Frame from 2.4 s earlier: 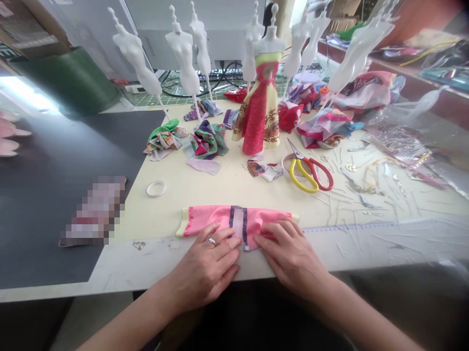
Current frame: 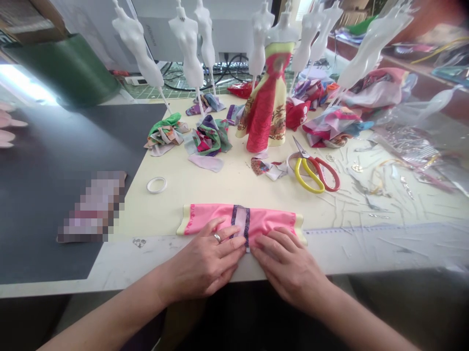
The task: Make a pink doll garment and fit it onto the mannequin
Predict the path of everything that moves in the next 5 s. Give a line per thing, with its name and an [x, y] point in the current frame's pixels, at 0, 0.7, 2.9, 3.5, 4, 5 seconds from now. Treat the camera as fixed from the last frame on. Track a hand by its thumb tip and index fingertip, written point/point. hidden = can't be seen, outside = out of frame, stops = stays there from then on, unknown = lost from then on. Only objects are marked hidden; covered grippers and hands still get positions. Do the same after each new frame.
pink doll jacket with dark trim: [241, 223] [241, 224] [232, 231] [234, 231] [234, 237] [231, 240]
left hand: [236, 261]/[251, 252] [234, 263]/[250, 252] [220, 269]/[233, 264] [242, 273]/[250, 271] [257, 256]/[255, 272] [260, 259]/[261, 268]
right hand: [266, 262]/[250, 248] [266, 263]/[250, 249] [271, 285]/[258, 273] [266, 253]/[257, 256] [275, 262]/[262, 262] unknown

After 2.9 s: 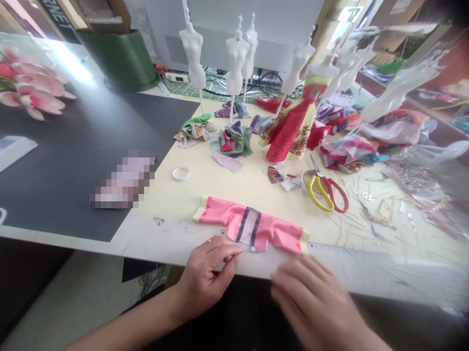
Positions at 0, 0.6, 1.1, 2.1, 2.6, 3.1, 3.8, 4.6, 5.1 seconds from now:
pink doll jacket with dark trim: [249, 226] [251, 227] [253, 231] [251, 233] [253, 231] [257, 230] [257, 205] stops
left hand: [235, 257]/[247, 254] [252, 265]/[258, 265] [269, 253]/[263, 266] [271, 256]/[270, 264] [268, 261]/[269, 270] [268, 259]/[275, 273] [271, 217]/[268, 225] [268, 208]/[269, 221] [270, 214]/[266, 223]
right hand: [278, 280]/[268, 268] [275, 253]/[266, 254] [282, 262]/[271, 260] unknown

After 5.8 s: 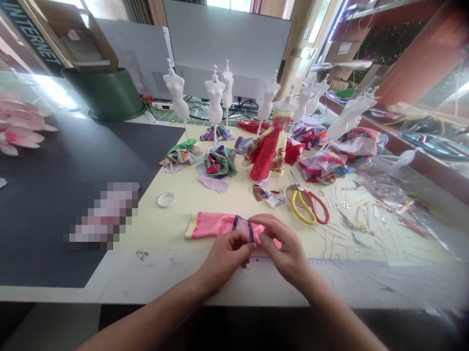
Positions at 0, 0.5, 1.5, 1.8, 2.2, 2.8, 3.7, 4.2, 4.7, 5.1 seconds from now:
pink doll jacket with dark trim: [242, 228] [243, 250] [236, 236] [236, 238] [238, 237] stops
left hand: [255, 245]/[252, 251] [237, 239]/[239, 240] [237, 217]/[236, 222] [238, 220]/[235, 222] [240, 215]/[236, 221] [234, 215]/[238, 216] [234, 216]/[240, 215] [234, 217]/[239, 219] [232, 216]/[236, 222] [234, 214]/[237, 216]
right hand: [260, 236]/[249, 227] [246, 240]/[245, 238] [241, 222]/[241, 226] [240, 222]/[241, 225] [240, 219]/[241, 224] [242, 215]/[242, 217] [241, 215]/[241, 218] stops

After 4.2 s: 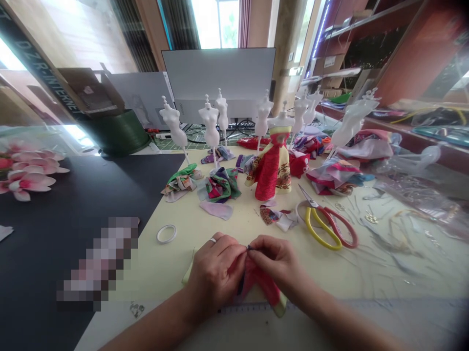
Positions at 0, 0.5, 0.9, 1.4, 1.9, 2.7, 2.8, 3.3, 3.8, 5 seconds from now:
pink doll jacket with dark trim: [251, 277] [251, 279] [249, 277] [251, 278] [248, 278] [249, 274] [257, 276] [249, 273] [254, 296] [250, 289]
left hand: [241, 253]/[248, 254] [239, 251]/[244, 259] [240, 248]/[245, 251] [241, 251]/[246, 255] [239, 251]/[243, 259] [239, 249]/[239, 260] [248, 272]/[246, 288] outside/[255, 342] [243, 267]/[241, 271] [240, 269]/[240, 280]
right hand: [250, 254]/[249, 258] [248, 256]/[247, 260] [249, 253]/[250, 257] [250, 255]/[250, 259] [248, 256]/[249, 260] [252, 248]/[255, 249] [252, 249]/[256, 249] [257, 256]/[256, 252] [292, 322]/[262, 290] [268, 285]/[272, 296]

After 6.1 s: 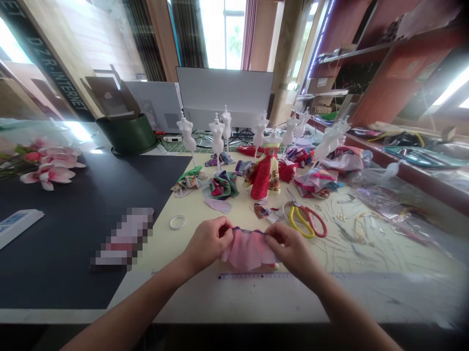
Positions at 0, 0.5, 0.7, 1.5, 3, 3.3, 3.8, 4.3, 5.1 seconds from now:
pink doll jacket with dark trim: [248, 249] [273, 184] [278, 120] [270, 139] [271, 144] [271, 144] [271, 145] stops
left hand: [231, 232]/[234, 236] [260, 170]/[261, 169] [262, 96]/[265, 99] [257, 124]/[259, 126] [271, 148]/[269, 148] [272, 149]/[270, 148] [270, 150]/[268, 149] [271, 151]/[272, 150] [260, 142]/[259, 138]
right hand: [267, 238]/[267, 243] [301, 167]/[300, 171] [312, 100]/[311, 103] [287, 134]/[284, 135] [281, 146]/[278, 148] [280, 147]/[277, 148] [282, 149]/[279, 150] [278, 154]/[277, 154] [286, 152]/[284, 153]

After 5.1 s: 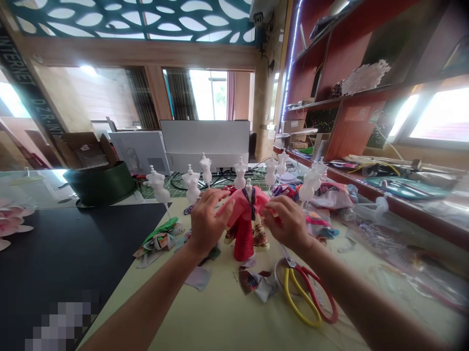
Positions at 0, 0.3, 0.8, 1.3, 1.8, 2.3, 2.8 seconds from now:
pink doll jacket with dark trim: [248, 204] [249, 203] [247, 205] [242, 204] [220, 229] [214, 246] [211, 260]
mannequin in red and yellow dress: [245, 228] [245, 228] [244, 231] [237, 235] [205, 287] [193, 321] [188, 345]
left hand: [232, 202]/[232, 196] [243, 199]/[238, 186] [248, 204]/[245, 189] [241, 201]/[238, 187] [216, 229]/[218, 209] [208, 255]/[208, 221] [199, 273]/[202, 229]
right hand: [265, 209]/[263, 210] [262, 191]/[257, 182] [252, 204]/[250, 189] [246, 202]/[244, 186] [224, 229]/[221, 207] [221, 255]/[218, 221] [231, 271]/[228, 233]

